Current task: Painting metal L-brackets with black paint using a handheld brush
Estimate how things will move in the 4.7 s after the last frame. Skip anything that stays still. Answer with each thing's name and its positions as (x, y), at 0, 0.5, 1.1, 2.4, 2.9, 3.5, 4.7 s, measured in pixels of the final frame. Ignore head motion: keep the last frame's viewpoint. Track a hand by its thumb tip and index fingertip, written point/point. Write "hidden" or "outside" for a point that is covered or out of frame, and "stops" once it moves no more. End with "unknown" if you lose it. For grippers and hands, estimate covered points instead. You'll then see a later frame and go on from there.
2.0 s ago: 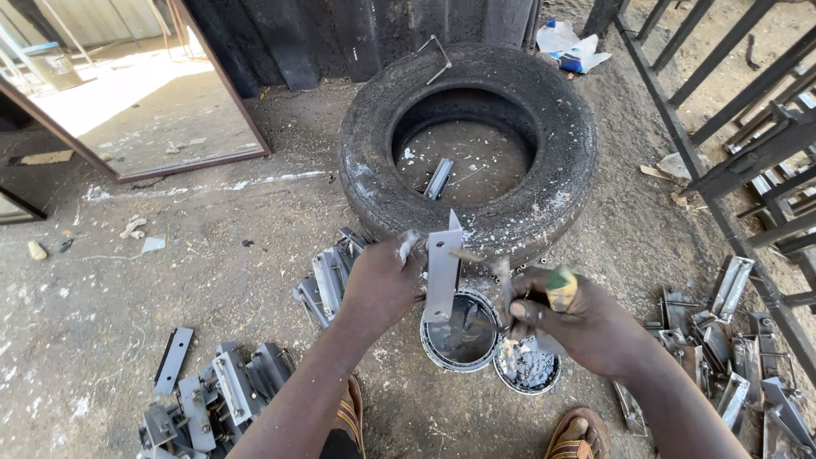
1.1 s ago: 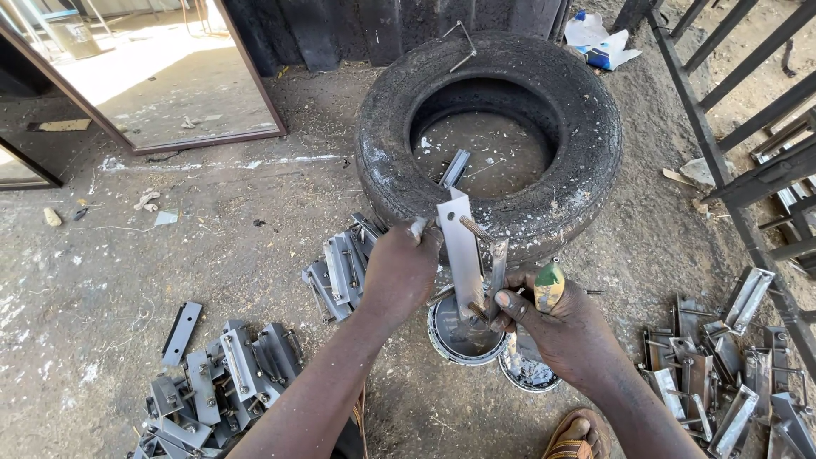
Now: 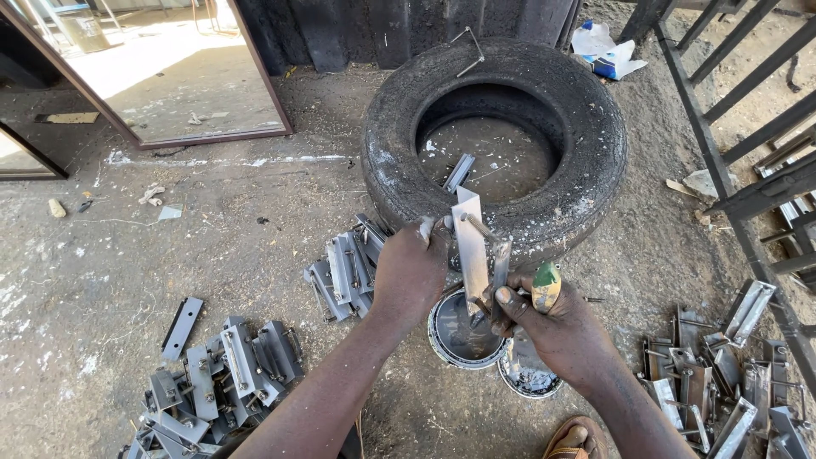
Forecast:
grey metal L-bracket with two holes: (472, 252) (468, 245) (464, 244) (465, 244) (470, 239) (486, 241) (483, 257)
flat metal bar with two bolts: (501, 280) (492, 278) (496, 276) (502, 273) (497, 275) (486, 277) (491, 268)
paintbrush with green-tipped wooden handle: (542, 303) (534, 304) (530, 309) (531, 310) (532, 308) (526, 295) (529, 300)
left hand: (439, 229)/(445, 249) (440, 229)/(441, 251) (442, 228)/(436, 254) (448, 224)/(443, 255) (454, 239)/(451, 261) (465, 244)/(462, 269) (466, 247)/(464, 267)
right hand: (497, 291)/(488, 312) (501, 278)/(489, 309) (501, 279)/(486, 304) (503, 279)/(487, 294) (496, 280)/(487, 288) (491, 280)/(512, 239) (501, 292)/(500, 284)

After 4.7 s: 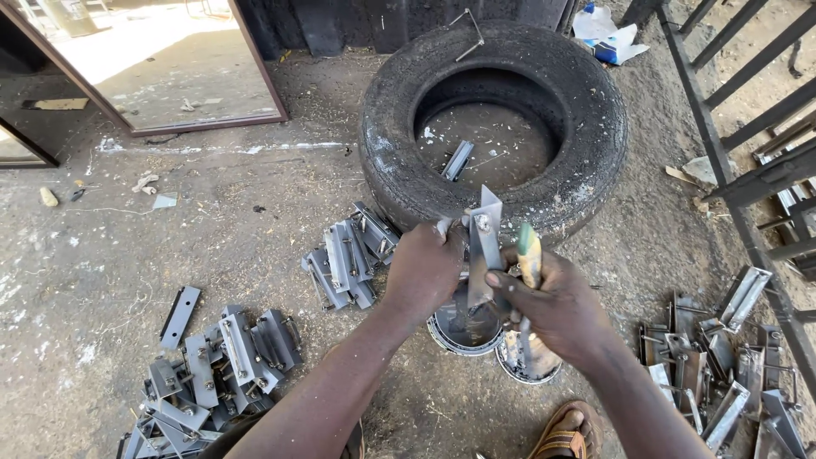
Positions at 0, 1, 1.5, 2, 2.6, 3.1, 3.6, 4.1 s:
grey metal L-bracket with two holes: (482, 245) (488, 228) (494, 227) (475, 246) (458, 240) (465, 242) stops
flat metal bar with two bolts: (490, 255) (501, 249) (502, 244) (530, 247) (512, 257) (501, 257) stops
paintbrush with green-tipped wooden handle: (528, 287) (536, 295) (537, 284) (593, 281) (547, 297) (534, 296) stops
left hand: (465, 234)/(462, 255) (474, 232)/(472, 252) (488, 234)/(472, 231) (468, 240)/(463, 242) (445, 214)/(445, 231) (461, 224)/(457, 241) (460, 224)/(456, 238) (454, 231)/(451, 246)
right hand: (500, 280)/(499, 272) (502, 261)/(495, 257) (506, 265)/(502, 265) (553, 274)/(544, 262) (512, 269)/(509, 265) (501, 268)/(496, 269) (491, 269)/(489, 265) (501, 268)/(496, 237)

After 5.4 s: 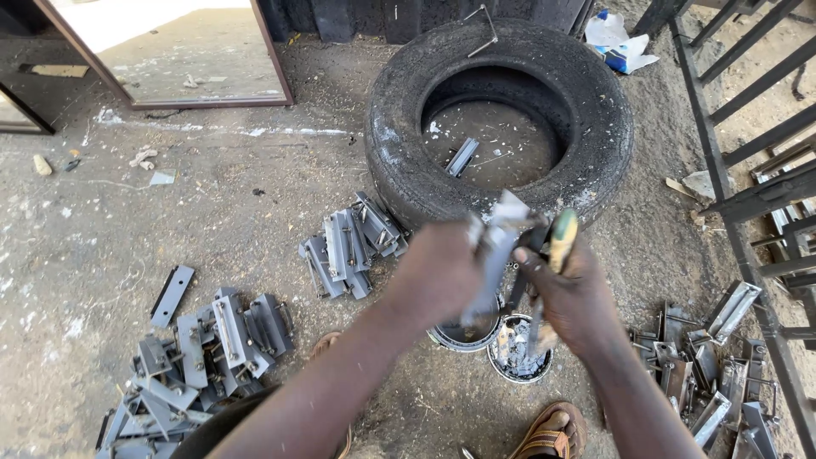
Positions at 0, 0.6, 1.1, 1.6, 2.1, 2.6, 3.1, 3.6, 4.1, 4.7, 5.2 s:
grey metal L-bracket with two holes: (493, 258) (459, 247) (456, 241) (460, 246) (461, 240) (453, 238) (458, 238) (457, 236) (460, 232) (466, 225) (480, 225)
flat metal bar with two bolts: (525, 265) (557, 325) (553, 292) (545, 233) (511, 249) (490, 254) (492, 254) (489, 249) (489, 248) (485, 242) (476, 251)
paintbrush with green-tipped wooden handle: (551, 274) (589, 312) (592, 305) (586, 298) (546, 305) (532, 305) (533, 305) (532, 301) (529, 300) (522, 294) (522, 288)
left hand: (485, 244)/(473, 254) (452, 225)/(446, 241) (449, 223)/(441, 237) (452, 221)/(448, 236) (449, 210)/(441, 239) (444, 210)/(439, 237) (446, 214)/(436, 239) (446, 207)/(438, 233) (442, 208)/(445, 229) (452, 211)/(457, 226) (468, 207)/(477, 220)
right hand: (520, 252)/(522, 233) (552, 274)/(553, 286) (558, 271)/(545, 271) (553, 264)/(548, 249) (505, 285)/(498, 282) (490, 293)/(477, 283) (489, 287)/(476, 287) (490, 283)/(480, 285) (491, 270)/(485, 301) (487, 267)/(480, 297) (472, 282)/(495, 214)

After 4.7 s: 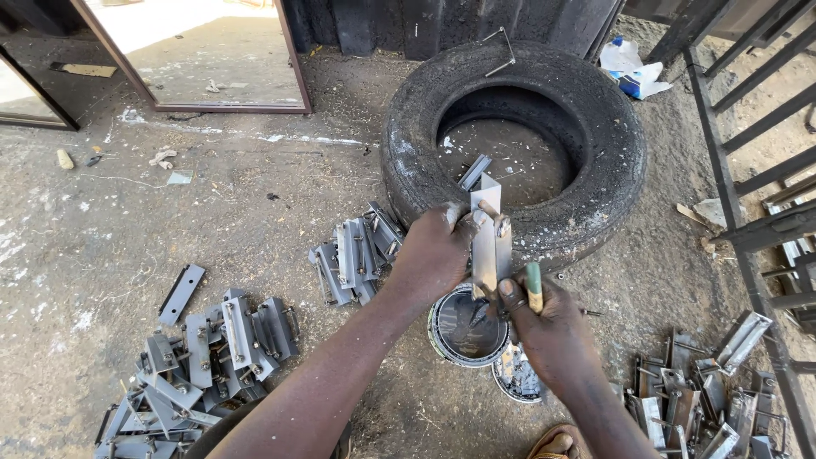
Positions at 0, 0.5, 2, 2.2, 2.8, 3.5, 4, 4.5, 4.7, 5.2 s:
grey metal L-bracket with two holes: (485, 238) (500, 239) (519, 264) (512, 260) (491, 272) (454, 236) (461, 227) (458, 219) (465, 224) (468, 230)
flat metal bar with two bolts: (502, 256) (494, 264) (513, 273) (506, 269) (495, 276) (459, 238) (464, 231) (460, 223) (468, 228) (470, 234)
paintbrush with green-tipped wooden handle: (537, 310) (538, 304) (564, 299) (549, 292) (609, 298) (563, 328) (584, 302) (597, 316) (603, 300) (606, 302)
left hand: (472, 224)/(475, 239) (489, 220)/(496, 233) (502, 274)/(505, 264) (516, 260)/(506, 255) (490, 241)/(473, 265) (446, 200)/(424, 233) (445, 194)/(446, 218) (428, 191)/(440, 212) (439, 196)/(448, 219) (446, 201)/(445, 222)
right hand: (503, 281)/(494, 310) (489, 294)/(513, 229) (505, 290)/(520, 264) (494, 294)/(522, 260) (620, 254)/(575, 276) (541, 328)/(533, 305) (582, 294)/(561, 286) (589, 296)/(572, 311) (597, 287)/(572, 282) (592, 291)/(582, 291)

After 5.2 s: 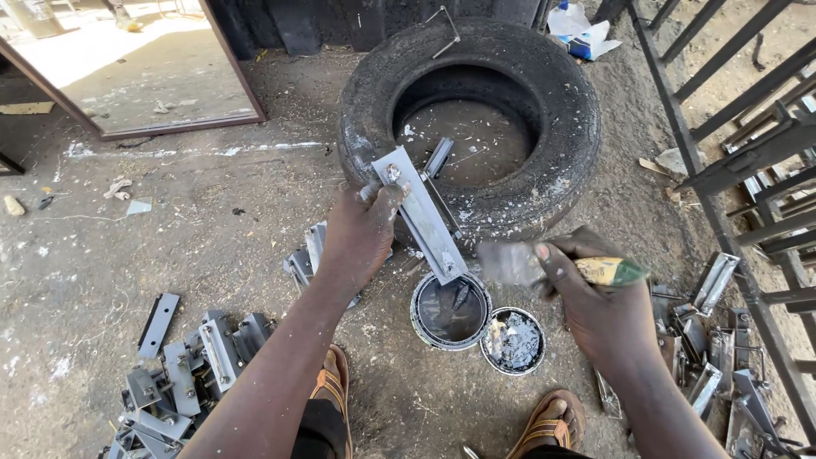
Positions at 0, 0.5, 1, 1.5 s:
grey metal L-bracket with two holes: (420, 215) (452, 257) (440, 246) (444, 238)
flat metal bar with two bolts: (422, 219) (453, 261) (443, 249) (439, 250)
paintbrush with green-tipped wooden handle: (561, 268) (548, 273) (556, 289) (544, 281)
left hand: (394, 190)/(395, 212) (445, 229)/(434, 258) (436, 215)/(431, 227) (446, 219)/(436, 230)
right hand: (546, 259)/(538, 260) (533, 270)/(523, 266) (534, 272)/(531, 294) (525, 265)/(516, 270)

